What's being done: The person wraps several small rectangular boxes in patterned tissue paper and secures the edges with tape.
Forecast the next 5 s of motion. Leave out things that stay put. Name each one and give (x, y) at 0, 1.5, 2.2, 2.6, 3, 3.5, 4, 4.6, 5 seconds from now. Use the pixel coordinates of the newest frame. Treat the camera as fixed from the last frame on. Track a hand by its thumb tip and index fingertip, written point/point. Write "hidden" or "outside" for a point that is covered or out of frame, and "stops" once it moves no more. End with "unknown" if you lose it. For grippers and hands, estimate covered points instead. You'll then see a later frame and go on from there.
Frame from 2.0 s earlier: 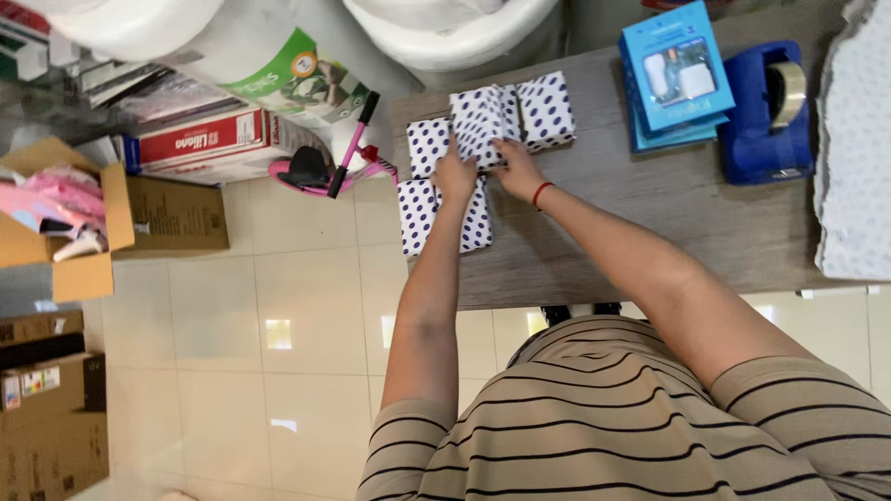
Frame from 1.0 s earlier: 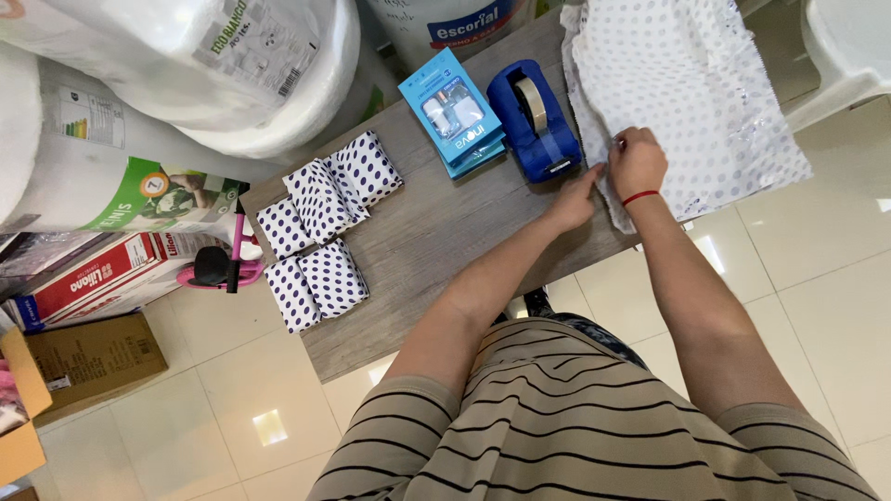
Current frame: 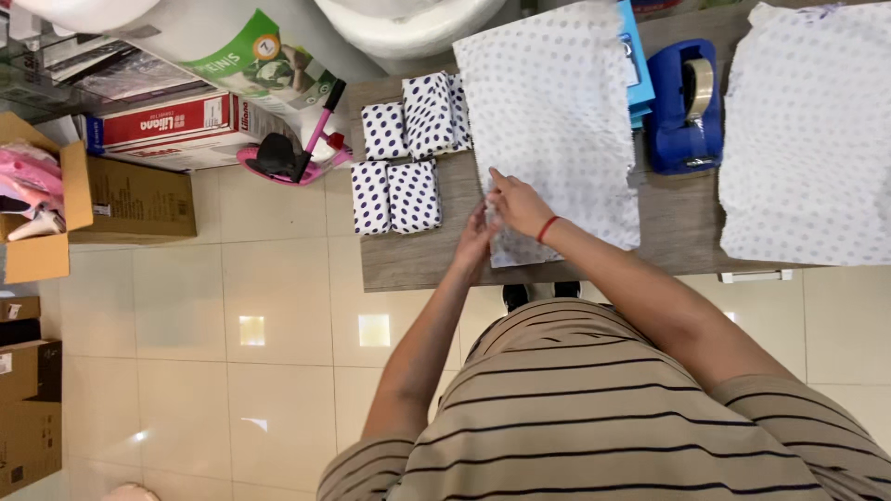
polka-dot tissue paper sheet: (554, 132) (532, 138) (519, 146) (528, 153) (531, 156) (533, 166) (544, 189) (560, 201) (560, 204)
light blue charger box: (638, 56) (528, 190) (519, 201) (525, 213) (526, 207) (529, 217) hidden hidden hidden
left hand: (506, 212)/(489, 197) (479, 235)/(468, 214) (499, 270)/(503, 265) (491, 245)/(490, 243) (489, 238)/(487, 233) (511, 256)/(519, 248) (515, 234)/(509, 205) (518, 179)/(504, 198) (510, 186)/(487, 159)
right hand: (489, 198)/(488, 169) (564, 230)/(530, 174) (559, 225)/(518, 186) (543, 240)/(546, 223) (548, 243)/(559, 227) (556, 242)/(570, 230) (588, 226)/(573, 194) (586, 196)/(583, 176) (585, 200)/(576, 162)

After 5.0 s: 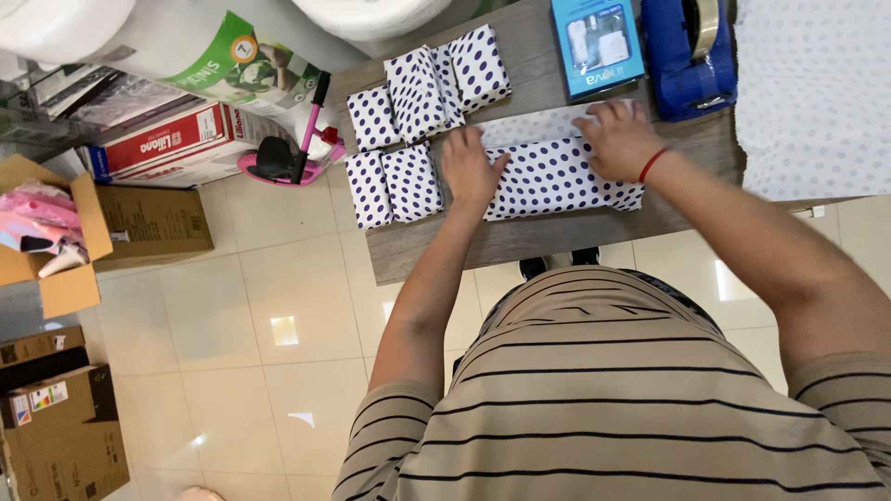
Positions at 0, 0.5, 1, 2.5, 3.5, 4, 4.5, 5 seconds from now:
left hand: (506, 159)/(479, 135) (546, 128)/(544, 127) (541, 173)/(537, 143) (541, 171)/(535, 143) (541, 173)/(533, 148) (536, 171)/(531, 138) (539, 179)/(529, 145) (548, 205)/(530, 155)
right hand: (587, 162)/(573, 123) (567, 202)/(545, 184) (571, 195)/(574, 136) (708, 107)/(699, 116) (539, 130)/(547, 118) (531, 137)/(562, 116) (627, 185)/(630, 195) (598, 171)/(618, 163)

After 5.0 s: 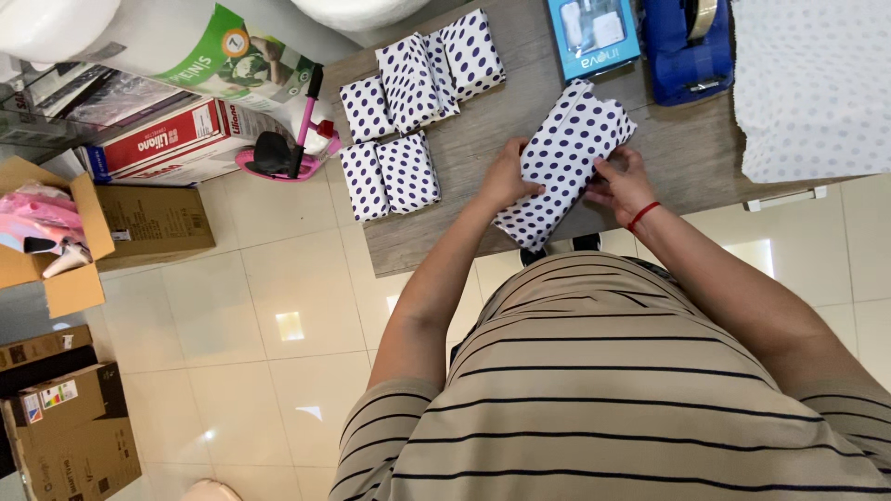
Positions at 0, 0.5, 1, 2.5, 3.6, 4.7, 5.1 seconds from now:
polka-dot tissue paper sheet: (562, 164) (556, 136) (549, 134) (548, 133) (550, 149) (551, 148) (552, 142)
left hand: (545, 192)/(527, 141) (547, 173)/(512, 134) (512, 112)/(503, 101) (512, 100)/(516, 94) (497, 93)/(514, 112) (530, 114)/(515, 93) (532, 108)/(517, 90)
right hand: (596, 156)/(616, 147) (576, 112)/(607, 80) (569, 111)/(590, 76) (572, 86)/(580, 82) (579, 101)/(566, 99) (721, 65)/(729, 72) (706, 62)/(719, 72)

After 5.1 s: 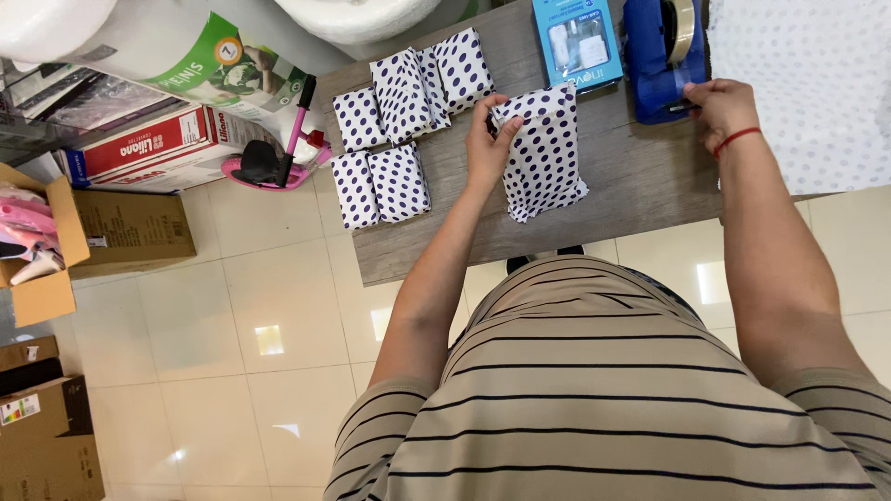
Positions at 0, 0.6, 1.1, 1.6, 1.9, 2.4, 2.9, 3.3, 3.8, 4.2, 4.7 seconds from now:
polka-dot tissue paper sheet: (540, 150) (539, 150) (536, 150) (533, 147) (529, 149) (531, 145) (529, 139) (528, 114) (556, 114) (534, 144) (529, 140)
left hand: (521, 117)/(507, 100) (518, 114)/(503, 97) (515, 116)/(500, 98) (511, 113)/(497, 96) (512, 113)/(498, 95) (510, 113)/(496, 95) (494, 114)/(477, 101) (457, 142)/(454, 146) (497, 166)/(476, 158) (511, 134)/(488, 129) (500, 128)/(489, 121)
right hand: (683, 82)/(695, 91) (686, 112)/(691, 120) (678, 107)/(673, 117) (555, 128)/(559, 97) (528, 108)/(543, 100) (522, 108)/(563, 75) (539, 101)/(578, 54) (522, 182)/(535, 164) (552, 134)/(574, 121) (549, 165)/(549, 132) (552, 116)/(569, 104)

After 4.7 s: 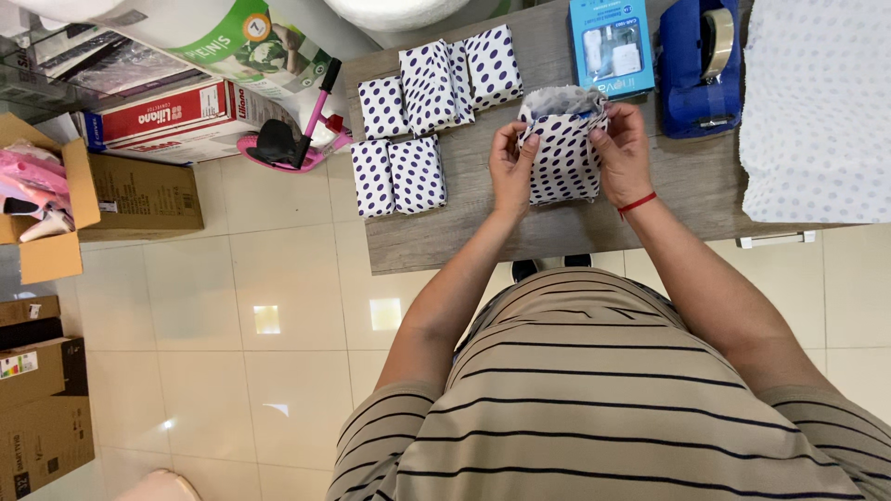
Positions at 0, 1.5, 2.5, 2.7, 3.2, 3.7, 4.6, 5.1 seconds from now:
left hand: (535, 133)/(524, 124) (544, 119)/(534, 128) (541, 137)/(545, 123) (541, 137)/(544, 125) (540, 136)/(545, 126) (538, 136)/(544, 124) (538, 138)/(537, 130) (539, 137)/(533, 131)
right hand: (591, 125)/(609, 114) (585, 116)/(587, 89) (636, 107)/(638, 90) (722, 105)/(730, 109) (729, 109)/(741, 124) (720, 125)/(718, 133) (535, 103)/(549, 94) (551, 122)/(568, 113)

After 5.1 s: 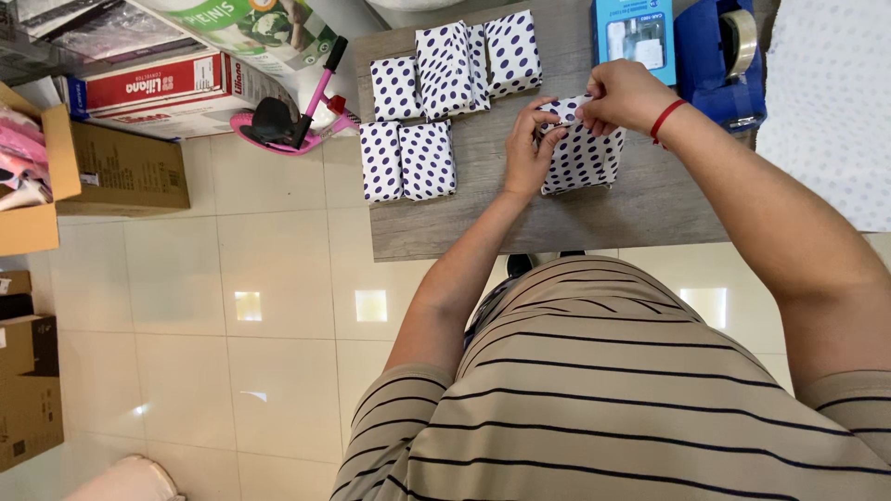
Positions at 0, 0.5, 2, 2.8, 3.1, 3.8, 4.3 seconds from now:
polka-dot tissue paper sheet: (579, 146) (581, 148) (584, 149) (548, 106) (458, 60) (450, 64) (450, 64)
polka-dot tissue paper sheet: (833, 111) (833, 111) (833, 111) (833, 111) (833, 111) (833, 111) outside
left hand: (564, 126)/(558, 120) (565, 130)/(559, 123) (567, 134)/(561, 124) (516, 168)/(501, 134) (451, 109)/(420, 86) (429, 109)/(414, 70) (754, 192)/(763, 180)
right hand: (577, 112)/(597, 102) (577, 113)/(591, 102) (620, 96)/(627, 88) (567, 145)/(592, 110) (476, 100)/(501, 61) (497, 130)/(508, 91) outside

